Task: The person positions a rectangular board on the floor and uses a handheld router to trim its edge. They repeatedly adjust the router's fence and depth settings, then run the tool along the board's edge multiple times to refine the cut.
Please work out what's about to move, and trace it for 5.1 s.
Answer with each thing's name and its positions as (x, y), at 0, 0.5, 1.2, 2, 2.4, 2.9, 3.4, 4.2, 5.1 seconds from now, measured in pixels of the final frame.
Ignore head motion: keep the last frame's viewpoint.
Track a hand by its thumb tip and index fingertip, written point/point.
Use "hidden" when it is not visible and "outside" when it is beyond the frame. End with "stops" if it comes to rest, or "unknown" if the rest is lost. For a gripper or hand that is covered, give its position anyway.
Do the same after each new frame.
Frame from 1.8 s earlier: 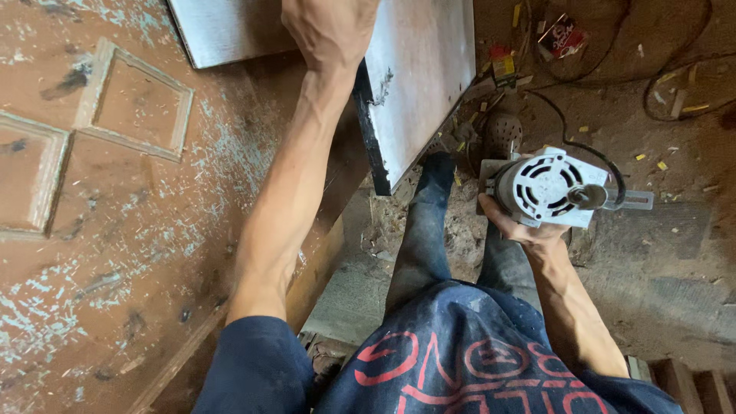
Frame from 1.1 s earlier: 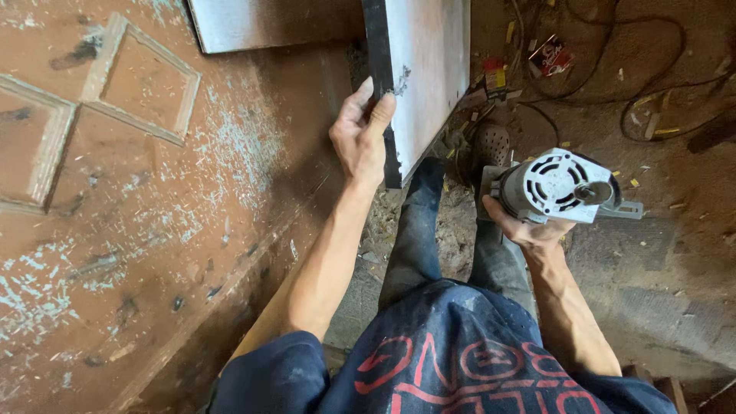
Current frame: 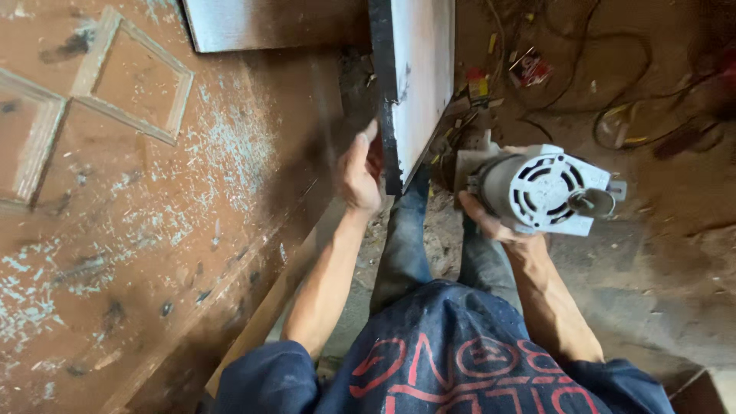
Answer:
silver handheld router with fence: (532, 190) (428, 150) (430, 124) (447, 102) (450, 95) (450, 84) (452, 71) (627, 82) (625, 133)
dark-edged rectangular board with crack mark: (414, 63) (410, 6) outside outside outside outside outside (391, 57) (392, 89)
left hand: (359, 141)/(378, 124) (406, 191)/(408, 148) (426, 185)/(405, 142) (435, 180)/(397, 127) (438, 180)/(400, 129) (435, 181)/(399, 127) (433, 180)/(402, 124) (380, 161)/(351, 124) (354, 159)/(321, 119)
right hand: (462, 201)/(503, 156) (389, 139)/(410, 93) (387, 128)/(403, 100) (391, 120)/(404, 114) (391, 112)/(402, 105) (393, 108)/(400, 92) (393, 97)/(406, 69) (563, 96)/(609, 64) (632, 126)/(608, 114)

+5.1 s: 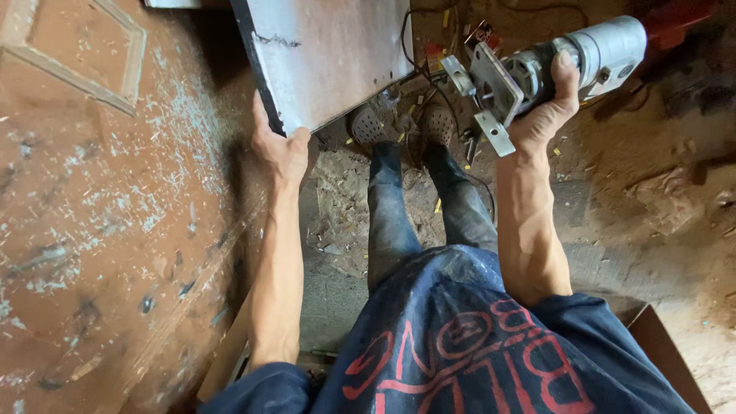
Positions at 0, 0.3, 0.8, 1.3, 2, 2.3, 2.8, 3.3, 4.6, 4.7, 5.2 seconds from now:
silver handheld router with fence: (561, 69) (547, 82) (538, 125) (506, 177) (628, 313) (660, 253) (671, 292) outside (686, 350) (675, 344) (638, 325)
dark-edged rectangular board with crack mark: (328, 46) (319, 55) (319, 56) (313, 43) stops
left hand: (298, 129)/(256, 87) (290, 127)/(247, 95) (291, 127)/(233, 104) (413, 190)/(421, 164) (639, 352)/(733, 333) (726, 341)/(702, 237) outside/(673, 225) outside/(721, 205) outside/(713, 354) outside/(671, 336) (691, 409)/(634, 306)
right hand: (567, 60)/(544, 53) (556, 72)/(535, 61) (544, 113)/(524, 107) (532, 163)/(489, 163) (631, 265)/(562, 284) (671, 270)/(629, 257) outside/(733, 265) (596, 301)/(597, 276) (636, 361)/(673, 291) (629, 356)/(652, 294) (604, 322)/(636, 276)

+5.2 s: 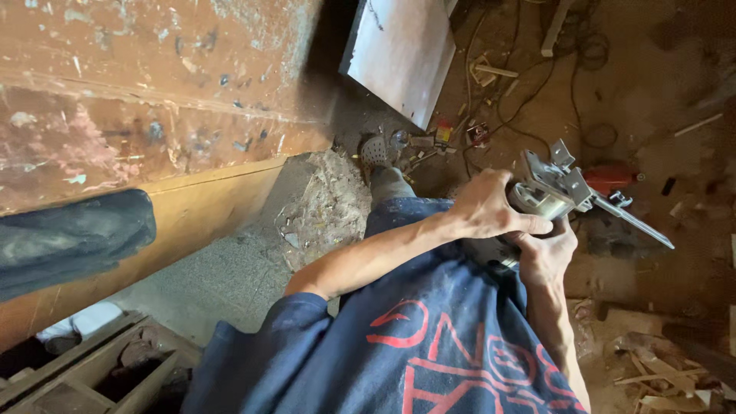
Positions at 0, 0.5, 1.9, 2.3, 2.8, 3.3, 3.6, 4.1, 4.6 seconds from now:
silver handheld router with fence: (529, 210) (531, 206) (517, 201) (526, 197) (539, 210) (543, 205) (534, 205) stops
left hand: (546, 232)/(529, 195) (538, 236)/(527, 187) (533, 226)/(532, 182) (542, 222)/(528, 179) (544, 226)/(541, 189) (547, 225)/(544, 190) (540, 223)/(538, 186) (544, 227)/(537, 189) (545, 232)/(527, 186)
right hand: (510, 220)/(534, 197) (516, 236)/(533, 207) (620, 225)/(609, 239) (623, 222)/(607, 236) outside/(725, 160) (699, 176)/(686, 150) (715, 198)/(687, 174) outside/(730, 180) (613, 224)/(610, 219)

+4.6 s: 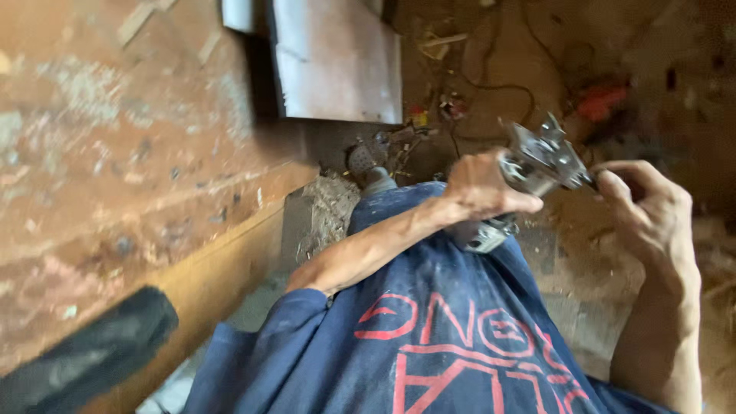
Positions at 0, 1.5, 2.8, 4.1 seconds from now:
silver handheld router with fence: (517, 182) (498, 161) (518, 162) outside
left hand: (536, 206)/(509, 161) (528, 176)/(492, 140) (548, 180)/(526, 146) outside
right hand: (605, 176)/(602, 171) (587, 139)/(586, 137) (603, 140)/(607, 137) outside

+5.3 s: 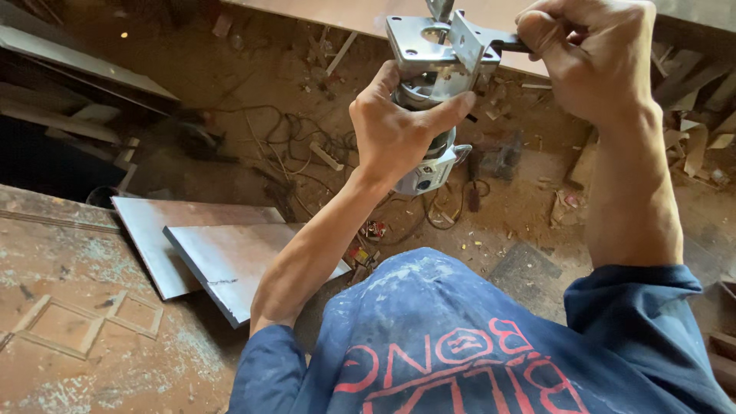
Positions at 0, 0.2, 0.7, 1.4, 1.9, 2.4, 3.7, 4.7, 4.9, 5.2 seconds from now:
silver handheld router with fence: (428, 103) (425, 104) (410, 114) (376, 206) (372, 209) (368, 208) (362, 105) (355, 110) stops
left hand: (465, 98)/(433, 71) (461, 99)/(430, 71) (443, 117)/(415, 85) (384, 212)/(371, 187) (371, 214)/(360, 199) (366, 214)/(355, 196) (383, 101)/(353, 70) (377, 108)/(350, 81) stops
right hand: (535, 18)/(529, 30) (530, 16)/(525, 24) (502, 51)/(497, 49) (446, 196)/(442, 188) (444, 199)/(430, 191) (432, 196)/(412, 186) (469, 40)/(477, 6) (457, 45)/(461, 17) (458, 42)/(461, 21) (453, 44)/(452, 24)

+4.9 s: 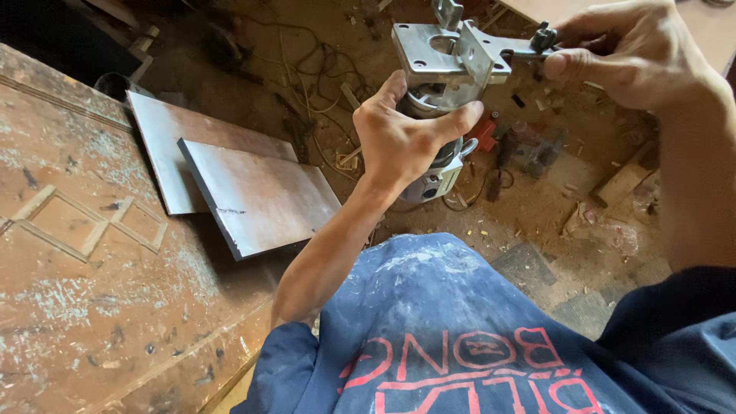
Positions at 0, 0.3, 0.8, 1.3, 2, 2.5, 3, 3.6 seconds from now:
silver handheld router with fence: (437, 106) (434, 106) (394, 163) (381, 213) (362, 204) (405, 192) (401, 165) (401, 187)
left hand: (474, 108)/(447, 77) (470, 110)/(442, 81) (419, 176)/(385, 128) (389, 218)/(359, 190) (378, 203)/(351, 184) (429, 191)/(445, 186) (399, 138)/(383, 131) (402, 146)/(391, 154)
right hand: (553, 66)/(555, 48) (548, 67)/(546, 48) (463, 146)/(483, 141) (428, 195)/(436, 188) (409, 176)/(419, 182) (421, 156)/(403, 186) (409, 203)/(390, 188) (386, 225)/(387, 193)

